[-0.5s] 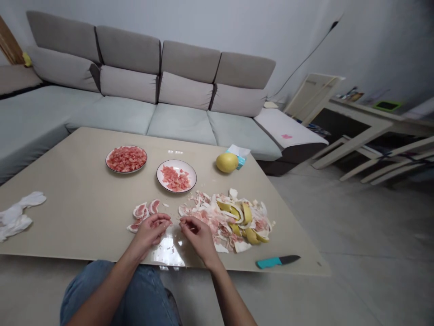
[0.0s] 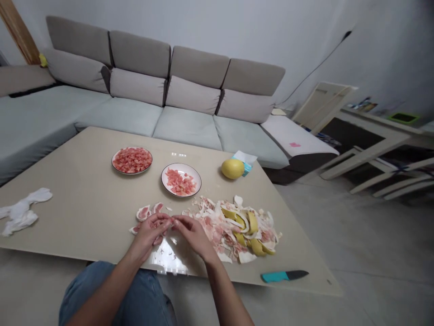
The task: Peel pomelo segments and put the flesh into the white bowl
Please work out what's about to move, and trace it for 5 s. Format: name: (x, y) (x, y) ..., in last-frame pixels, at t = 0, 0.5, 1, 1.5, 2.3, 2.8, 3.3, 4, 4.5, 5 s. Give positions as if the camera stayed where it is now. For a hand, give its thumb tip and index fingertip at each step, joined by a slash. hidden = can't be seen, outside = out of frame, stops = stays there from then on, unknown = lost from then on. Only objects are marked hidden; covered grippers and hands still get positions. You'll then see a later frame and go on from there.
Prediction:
pink pomelo segment: (163, 227) (166, 231) (164, 231) (164, 233) (168, 236) (160, 227) (176, 232) (176, 229) (181, 233) (178, 232)
left hand: (171, 223)/(169, 221) (172, 225)/(171, 222) (172, 225)/(171, 223) (172, 225)/(172, 224) (175, 227)/(176, 230) (155, 208)/(162, 206) (171, 223)/(176, 216) (174, 228)/(174, 238) (177, 236)/(174, 249) (170, 228)/(171, 233)
right hand: (177, 220)/(172, 217) (175, 231)/(171, 229) (175, 231)/(177, 240) (228, 231)/(228, 218) (178, 232)/(173, 224) (179, 217)/(178, 206) (175, 236)/(175, 225) (178, 239)/(178, 228) (184, 231)/(178, 232) (183, 233)/(177, 234)

